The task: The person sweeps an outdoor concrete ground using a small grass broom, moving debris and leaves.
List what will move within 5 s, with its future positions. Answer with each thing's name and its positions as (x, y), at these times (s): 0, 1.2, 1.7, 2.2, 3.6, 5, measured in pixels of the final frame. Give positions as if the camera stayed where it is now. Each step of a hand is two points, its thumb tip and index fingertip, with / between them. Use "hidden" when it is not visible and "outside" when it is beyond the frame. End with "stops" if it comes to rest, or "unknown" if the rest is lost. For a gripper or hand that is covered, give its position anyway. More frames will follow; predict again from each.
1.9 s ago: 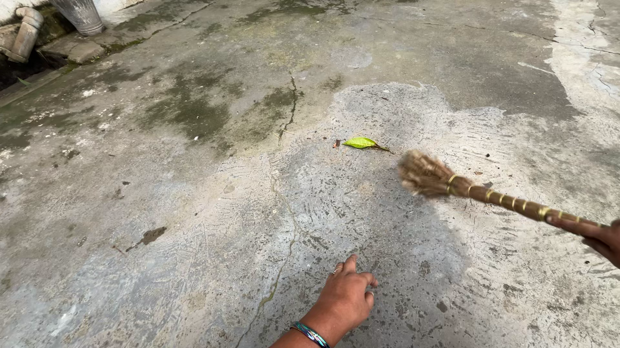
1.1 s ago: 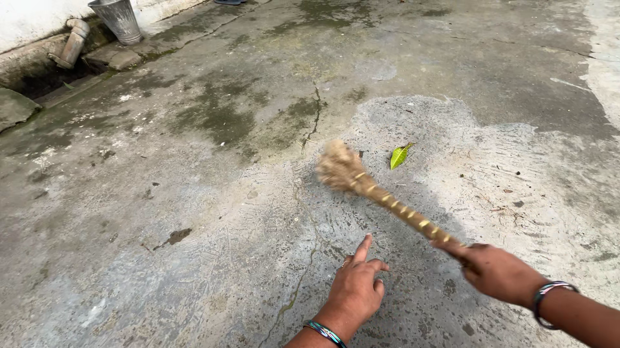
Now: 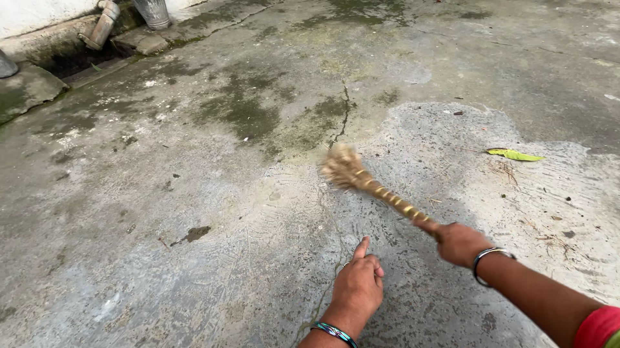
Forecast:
small grass broom: (382, 192) (307, 231) (455, 178) (539, 229) (599, 210) (379, 170)
left hand: (374, 279)/(374, 278) (388, 235)/(372, 210) (387, 235)/(375, 216) (441, 251)/(433, 234) (481, 294)/(463, 269) (335, 247)/(340, 232)
right hand: (445, 243)/(421, 226) (378, 270)/(384, 268) (461, 226)/(457, 205) (601, 308)/(594, 286) outside (424, 220)/(408, 200)

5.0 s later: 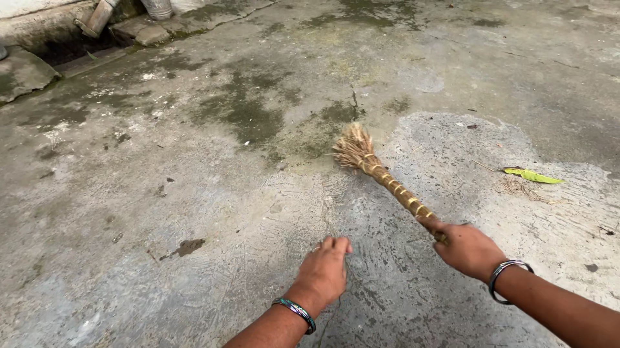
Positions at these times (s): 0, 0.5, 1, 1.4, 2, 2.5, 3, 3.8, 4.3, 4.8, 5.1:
small grass broom: (390, 184) (237, 290) (189, 310) (361, 180) (348, 199) (260, 234) (344, 179) (317, 160) (195, 198) (212, 170) (151, 192)
left hand: (340, 269)/(346, 252) (314, 302)/(321, 259) (248, 333)/(260, 295) (271, 279)/(287, 256) (267, 257)/(291, 240) (273, 289)/(286, 278) (244, 268)/(255, 260) (239, 227)/(242, 228) (217, 239)/(223, 228) (220, 221)/(224, 201) (204, 204)/(204, 191)
right hand: (438, 242)/(421, 218) (335, 346)/(312, 331) (280, 336)/(269, 330) (386, 233)/(371, 209) (379, 261)/(368, 239) (302, 289)/(293, 271) (338, 238)/(341, 215) (321, 210)/(327, 195) (253, 244)/(243, 236) (244, 230)/(242, 212) (212, 224)/(210, 217)

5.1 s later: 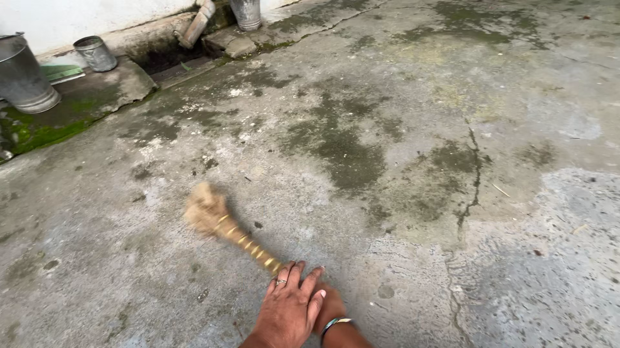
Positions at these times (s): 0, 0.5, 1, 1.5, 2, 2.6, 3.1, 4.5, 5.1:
small grass broom: (248, 244) (427, 204) (479, 245) (478, 268) outside (424, 297) (571, 241) (458, 182) (520, 217)
left hand: (320, 293)/(317, 268) (335, 299)/(332, 279) (387, 332)/(380, 305) outside outside/(443, 330) outside/(464, 304) outside/(474, 315) (380, 274)/(376, 255) (446, 279)/(441, 260)
right hand: (310, 294)/(307, 282) (418, 280)/(422, 249) (521, 347)/(508, 303) outside outside outside/(498, 333) outside (464, 219)/(470, 213) (533, 281)/(541, 253)

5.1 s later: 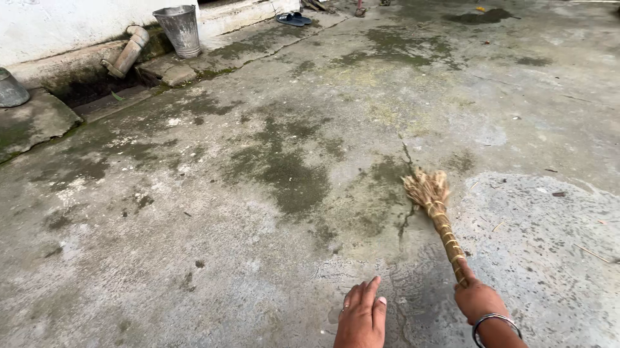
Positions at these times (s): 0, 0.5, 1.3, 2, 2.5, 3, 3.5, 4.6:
small grass broom: (443, 227) (362, 250) (390, 268) (392, 259) outside outside (293, 320) (271, 289)
left hand: (380, 299)/(375, 279) (379, 300)/(368, 291) (369, 319)/(361, 310) (350, 325)/(353, 310) outside/(342, 347) outside outside/(366, 306) (311, 347)/(317, 304)
right hand: (459, 287)/(464, 259) (404, 329)/(403, 304) outside/(399, 329) outside/(404, 300) outside outside outside outside/(316, 332)

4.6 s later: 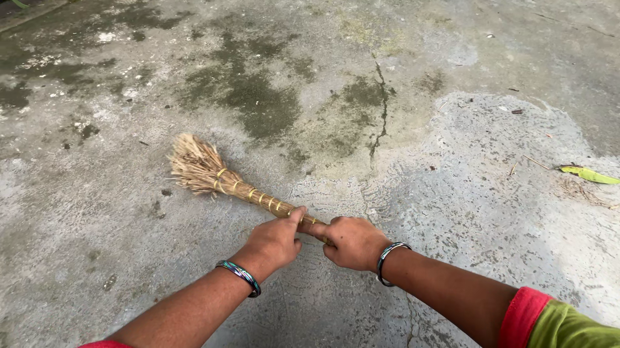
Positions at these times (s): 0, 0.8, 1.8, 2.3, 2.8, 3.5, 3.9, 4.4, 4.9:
small grass broom: (254, 195) (222, 182) (82, 263) outside outside outside outside (122, 237) (232, 198)
left hand: (296, 244)/(300, 208) (286, 233)/(279, 199) outside/(110, 299) outside outside outside outside (93, 297)/(79, 268) (202, 280)/(208, 239)
right hand: (330, 248)/(301, 229) (311, 232)/(284, 212) (171, 320)/(132, 299) outside outside outside outside (137, 304)/(144, 278) (291, 254)/(289, 221)

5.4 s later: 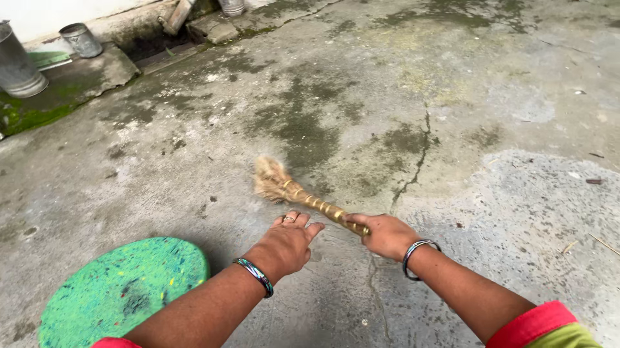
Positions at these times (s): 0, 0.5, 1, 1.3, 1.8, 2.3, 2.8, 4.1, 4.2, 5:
small grass broom: (312, 201) (438, 164) (547, 221) (448, 176) (390, 165) (175, 185) (279, 128) (422, 174) (416, 164) (334, 119)
left hand: (306, 253)/(321, 224) (389, 240)/(394, 227) (394, 246)/(404, 240) (371, 219)/(385, 212) (360, 184)/(360, 181) (265, 180)/(263, 171) (297, 165)/(302, 176) (322, 182)/(315, 193) (319, 177)/(313, 187) (270, 153)/(265, 153)
right hand: (366, 245)/(344, 224) (448, 217)/(448, 196) (560, 277)/(560, 256) (490, 245)/(477, 221) (424, 215)/(411, 191) (253, 202)/(255, 188) (284, 185)/(289, 164) (406, 226)/(424, 201) (392, 217)/(410, 192) (313, 155)/(323, 143)

